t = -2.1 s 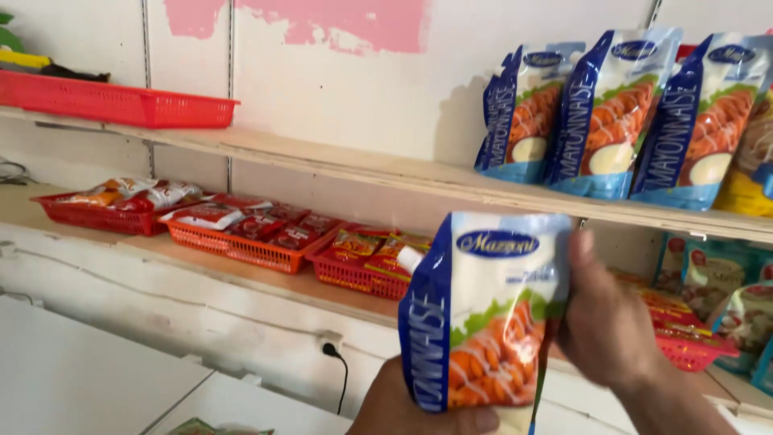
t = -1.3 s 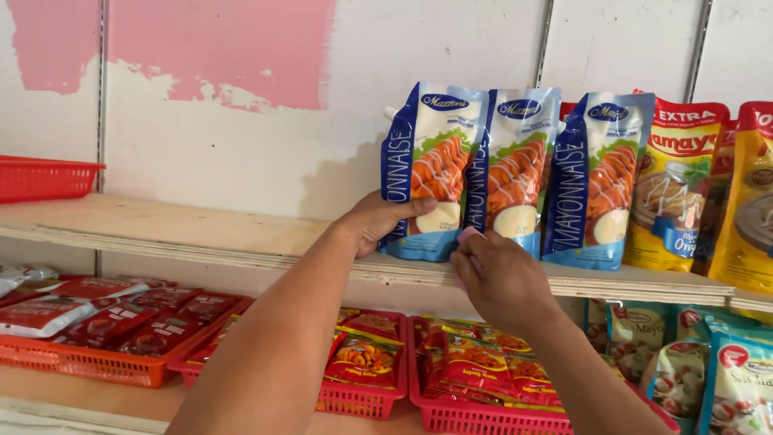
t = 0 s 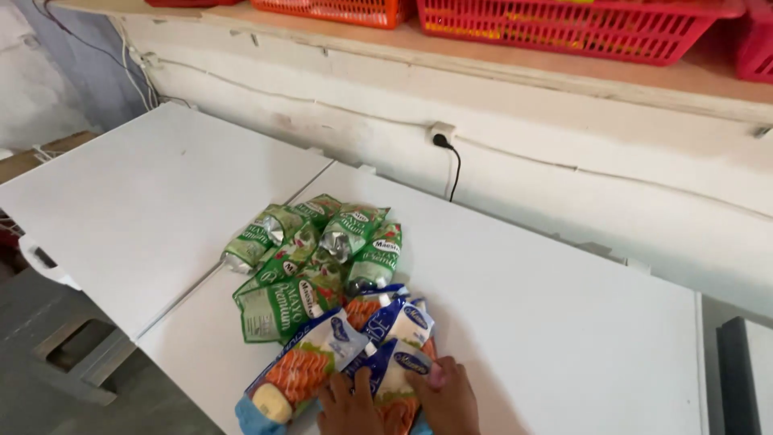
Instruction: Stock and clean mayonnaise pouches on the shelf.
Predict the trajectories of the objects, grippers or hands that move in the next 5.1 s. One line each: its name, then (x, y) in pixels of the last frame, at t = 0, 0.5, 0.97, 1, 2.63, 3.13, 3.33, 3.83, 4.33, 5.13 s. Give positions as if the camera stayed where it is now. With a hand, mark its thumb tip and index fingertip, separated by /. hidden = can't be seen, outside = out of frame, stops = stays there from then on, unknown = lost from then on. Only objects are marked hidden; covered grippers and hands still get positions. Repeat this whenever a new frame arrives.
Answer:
blue Mazzoni mayonnaise pouch: (394, 389) outside outside outside (510, 422) (580, 330) (543, 237) outside outside outside
pink cloth: (436, 376) (480, 395) (526, 415) (546, 413) (537, 433) (581, 293) (611, 198) outside outside outside
left hand: (399, 411)/(364, 370) (435, 429)/(401, 418) outside outside unknown
right hand: (404, 377)/(434, 366) (548, 428)/outside (540, 432)/(530, 409) (554, 426)/(542, 401) (573, 377)/(562, 388) (589, 320)/(585, 299) (599, 220)/(570, 203) outside outside outside

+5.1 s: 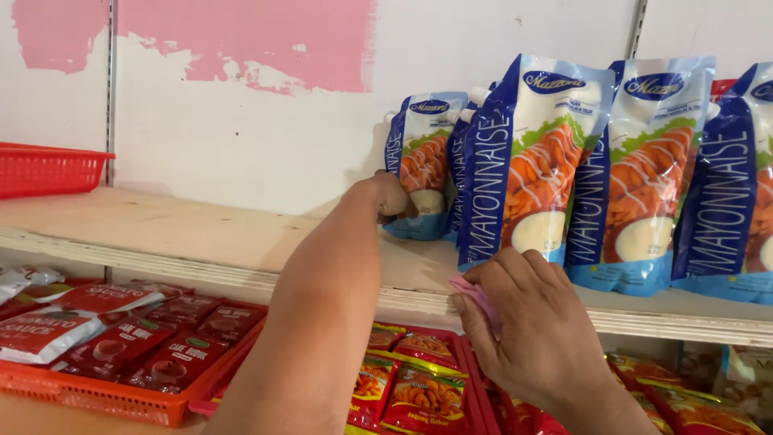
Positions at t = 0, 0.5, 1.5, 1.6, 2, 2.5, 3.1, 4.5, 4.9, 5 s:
blue Mazzoni mayonnaise pouch: (425, 167) (395, 158) (395, 158) (395, 158) (395, 158) hidden hidden hidden hidden hidden
blue Mazzoni mayonnaise pouch: hidden hidden outside outside hidden hidden (389, 155) hidden hidden hidden
pink cloth: (477, 302) (471, 288) outside outside outside (483, 156) (411, 283) outside outside outside
left hand: (411, 202)/(381, 190) (424, 254)/(398, 237) outside outside outside (381, 224)/(312, 191) (411, 162)/(397, 165) outside unknown

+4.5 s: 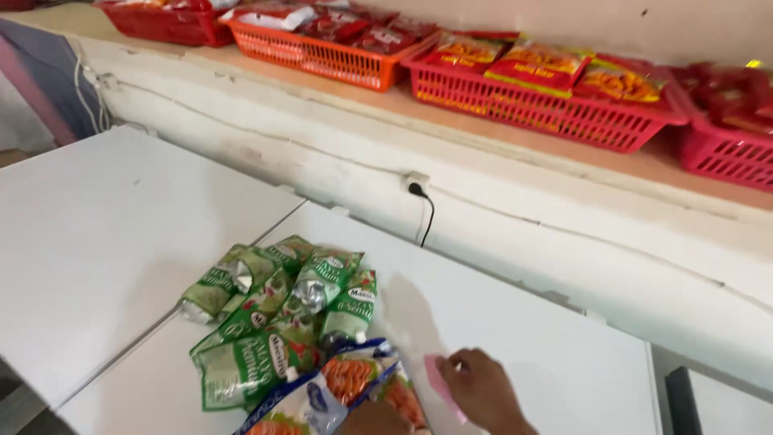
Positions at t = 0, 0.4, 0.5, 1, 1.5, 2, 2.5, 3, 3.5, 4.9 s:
blue Mazzoni mayonnaise pouch: (401, 405) (439, 375) (451, 366) (525, 307) outside outside outside hidden hidden outside
blue Mazzoni mayonnaise pouch: (287, 414) (287, 414) (287, 414) hidden hidden hidden hidden hidden outside outside
pink cloth: (440, 381) (481, 319) (493, 301) (571, 184) outside outside (672, 6) (393, 359) outside outside

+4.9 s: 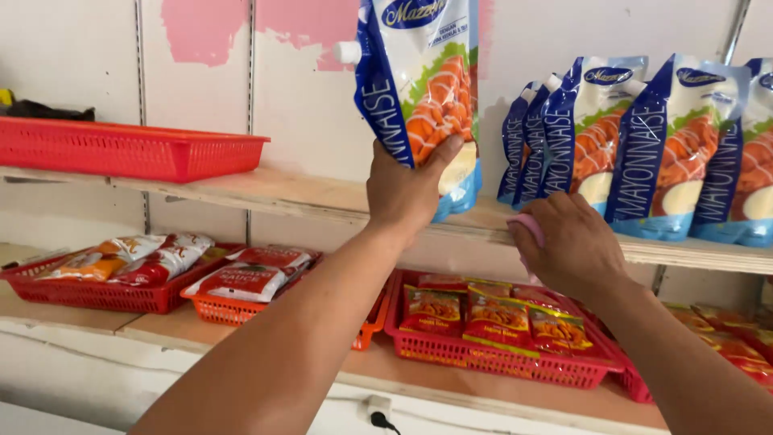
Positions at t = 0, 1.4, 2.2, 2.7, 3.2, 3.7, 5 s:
blue Mazzoni mayonnaise pouch: (425, 106) (480, 138) hidden hidden (482, 129) (482, 129) hidden
blue Mazzoni mayonnaise pouch: outside outside outside outside outside (450, 107) (473, 133)
pink cloth: (527, 232) (509, 216) outside outside (492, 333) (513, 233) (505, 232)
left hand: (460, 143)/(416, 143) (487, 184)/(461, 185) outside unknown
right hand: (517, 228)/(525, 219) (505, 211)/(518, 215) outside unknown

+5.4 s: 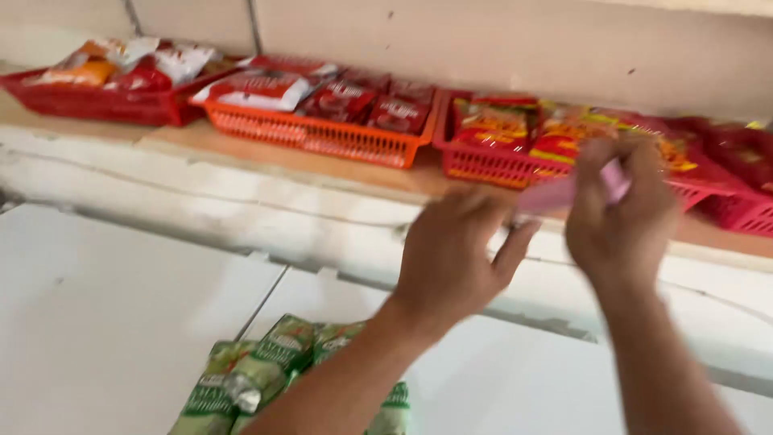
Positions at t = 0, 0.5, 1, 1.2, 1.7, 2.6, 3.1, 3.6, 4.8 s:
green Maestro mayo pouch: (393, 411) (394, 420) outside outside outside outside outside outside hidden
pink cloth: (568, 191) (500, 406) outside outside outside outside outside outside hidden
left hand: (524, 234)/(499, 240) outside outside outside outside outside outside outside unknown
right hand: (573, 182)/(569, 179) outside outside outside outside outside outside outside unknown

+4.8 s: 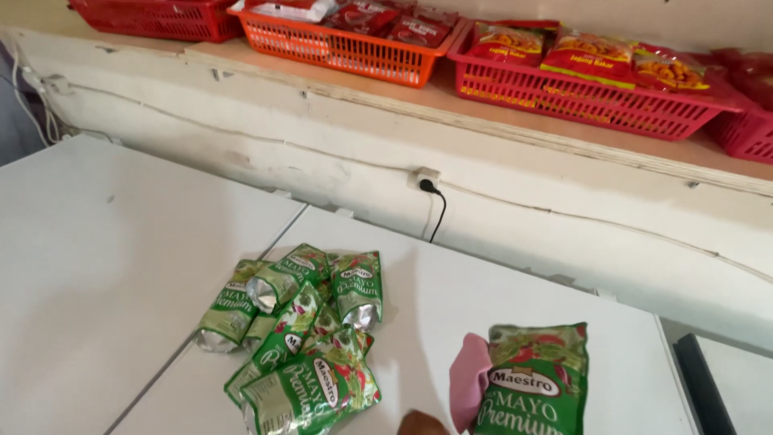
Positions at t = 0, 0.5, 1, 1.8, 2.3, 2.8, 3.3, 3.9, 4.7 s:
green Maestro mayo pouch: hidden (472, 332) (495, 31) outside outside hidden hidden hidden hidden
green Maestro mayo pouch: (308, 393) hidden hidden hidden hidden (333, 375) (347, 372) (414, 415) (431, 423)
pink cloth: hidden hidden outside outside outside (380, 385) (401, 424) (466, 354) (388, 417)

